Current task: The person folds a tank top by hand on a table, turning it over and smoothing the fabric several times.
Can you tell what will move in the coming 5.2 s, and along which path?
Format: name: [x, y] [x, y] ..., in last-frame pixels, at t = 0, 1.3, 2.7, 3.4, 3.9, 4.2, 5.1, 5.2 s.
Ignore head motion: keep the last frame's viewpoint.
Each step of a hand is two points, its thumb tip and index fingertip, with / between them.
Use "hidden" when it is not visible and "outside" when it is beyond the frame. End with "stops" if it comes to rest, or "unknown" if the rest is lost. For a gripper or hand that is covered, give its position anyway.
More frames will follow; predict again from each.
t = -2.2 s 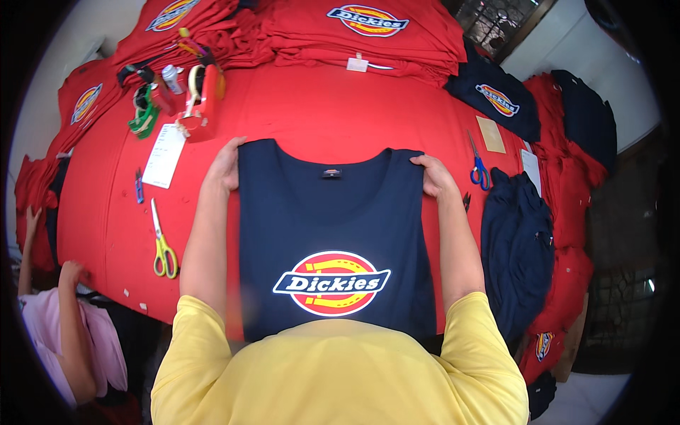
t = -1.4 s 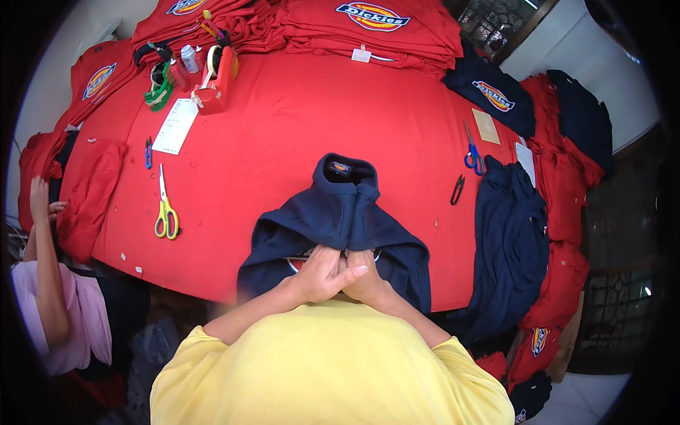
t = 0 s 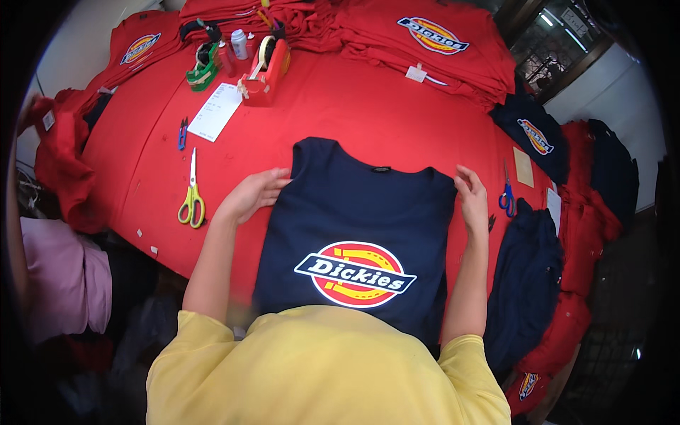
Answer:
navy Dickies tank top: [356, 242] [370, 263] [359, 263] [364, 252] [371, 258] [368, 259] [365, 302] [366, 330]
left hand: [277, 166]/[289, 174] [296, 279]/[299, 267] [322, 257]/[333, 240] [371, 250]/[369, 246] [386, 262]/[386, 257] [376, 260]/[379, 252] [188, 286]/[179, 266] [158, 265]/[152, 248]
right hand: [456, 177]/[457, 167] [332, 281]/[337, 278] [391, 253]/[384, 241] [401, 254]/[406, 251] [465, 288]/[468, 277] [454, 264]/[450, 267] [513, 314]/[520, 308] [545, 317]/[549, 312]

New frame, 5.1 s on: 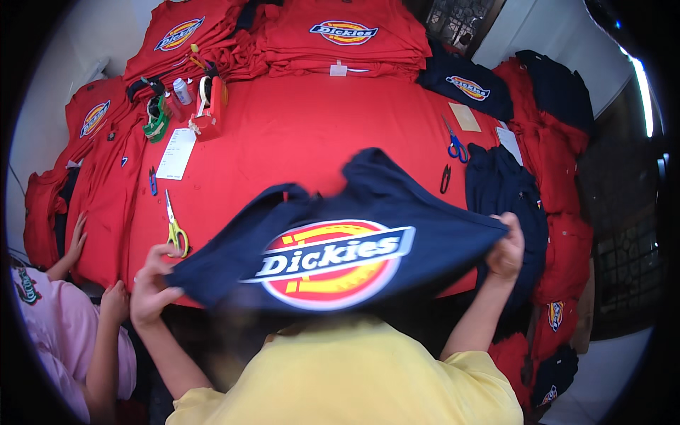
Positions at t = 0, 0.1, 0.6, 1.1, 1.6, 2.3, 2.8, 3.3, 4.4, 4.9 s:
navy Dickies tank top: [335, 255] [338, 270] [311, 137] [321, 149] [315, 143] [321, 155] [323, 155] [323, 164] [330, 141] [330, 155]
left hand: [187, 293]/[176, 278] [158, 275]/[151, 264] [274, 208]/[262, 183] [227, 222]/[224, 205] [220, 209]/[218, 192] [228, 220]/[227, 224] [223, 218]/[225, 218] [220, 216]/[222, 220] [287, 203]/[274, 176] [271, 259]/[265, 248]
right hand: [488, 234]/[493, 227] [522, 224]/[525, 219] [391, 185]/[399, 169] [449, 194]/[453, 186] [439, 190]/[438, 186] [435, 197]/[441, 201] [434, 196]/[439, 201] [449, 190]/[443, 200] [383, 186]/[391, 169] [416, 226]/[428, 218]

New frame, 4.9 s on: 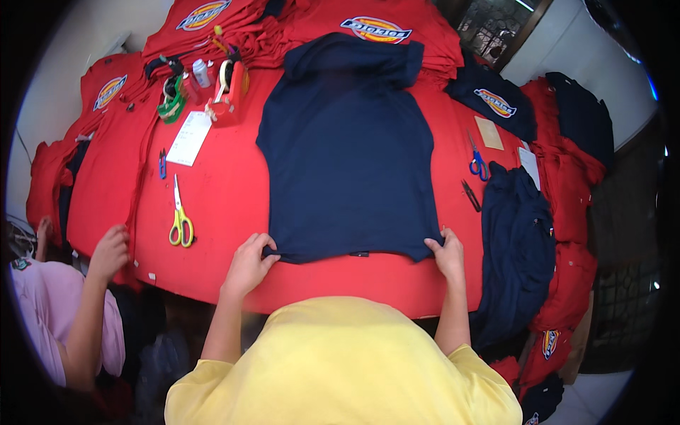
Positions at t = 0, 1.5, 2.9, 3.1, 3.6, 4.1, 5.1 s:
navy Dickies tank top: [348, 157] [346, 178] [340, 178] [345, 181] [344, 185] [339, 182] [338, 190]
left hand: [276, 259]/[271, 247] [240, 238]/[232, 226] [259, 183]/[246, 156] [255, 228]/[239, 204] [223, 243]/[221, 235] [225, 229]/[223, 230] [224, 246]/[221, 234]
right hand: [428, 240]/[441, 233] [452, 231]/[450, 228] [446, 178]/[445, 164] [443, 233]/[442, 219] [444, 242]/[445, 242] [440, 231]/[442, 232] [448, 238]/[453, 238]

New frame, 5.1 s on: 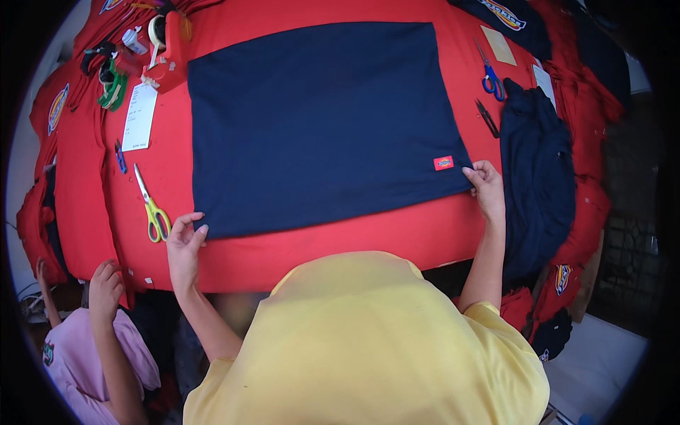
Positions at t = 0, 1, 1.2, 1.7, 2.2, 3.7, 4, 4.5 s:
navy Dickies tank top: [324, 127] [336, 115] [330, 119] [374, 120] [335, 90] [332, 165] [332, 150] [336, 130]
left hand: [205, 227]/[199, 214] [276, 107]/[268, 95] [331, 223]/[328, 201] [365, 160]/[354, 162] unknown
right hand: [465, 169]/[470, 169] [419, 59]/[419, 67] [371, 210]/[368, 222] [388, 179]/[382, 146] [513, 86]/[511, 63] [383, 194]/[377, 173] [378, 161]/[374, 139] [371, 97]/[365, 78]

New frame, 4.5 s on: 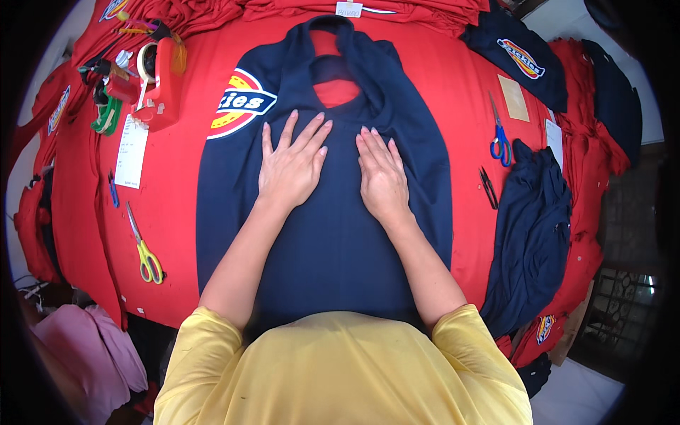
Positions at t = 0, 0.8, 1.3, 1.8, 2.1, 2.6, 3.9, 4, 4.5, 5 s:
navy Dickies tank top: [327, 191] [326, 190] [331, 204] [317, 226] [315, 232] [311, 234] [291, 228] [284, 236] [295, 222] [323, 232]
black thread snips: [489, 188] [489, 188] [483, 178] [367, 174] [368, 169] [366, 177] [490, 178] stops
left hand: [321, 149]/[327, 122] [340, 138]/[337, 115] [341, 144]/[329, 127] [348, 158]/[333, 139] [352, 163]/[337, 140] [347, 165]/[342, 145] [224, 318]/[212, 314] [195, 327]/[187, 324] outside [255, 281]/[262, 269]
right hand: [367, 160]/[364, 137] [390, 117]/[390, 113] [485, 188]/[491, 180] [365, 174]/[374, 156] [366, 170]/[373, 153] [368, 173]/[375, 154] [278, 108]/[243, 92] [257, 105]/[235, 95] outside [454, 175]/[458, 155]

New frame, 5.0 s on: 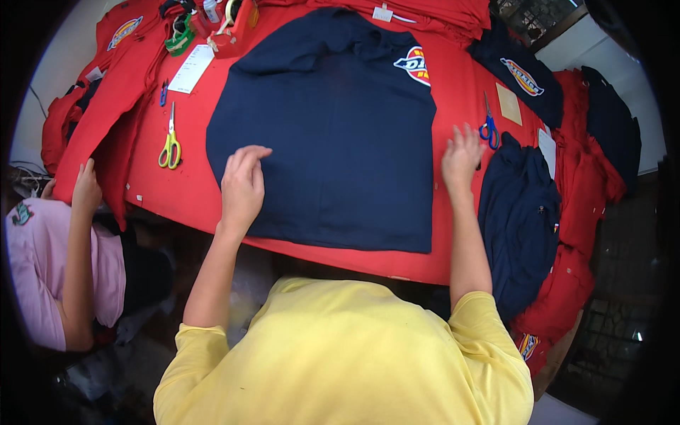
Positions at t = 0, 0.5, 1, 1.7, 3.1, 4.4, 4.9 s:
navy Dickies tank top: [329, 138] [320, 142] [320, 142] [320, 127] [322, 135] [359, 78] outside
left hand: [262, 166]/[271, 156] [285, 183]/[291, 161] [299, 169]/[306, 150] [302, 94]/[301, 73] [324, 237]/[322, 222] unknown
right hand: [445, 142]/[450, 127] [356, 187]/[349, 164] [352, 170]/[347, 146] [366, 89]/[363, 78] [377, 232]/[374, 232] [619, 118]/[623, 103] unknown

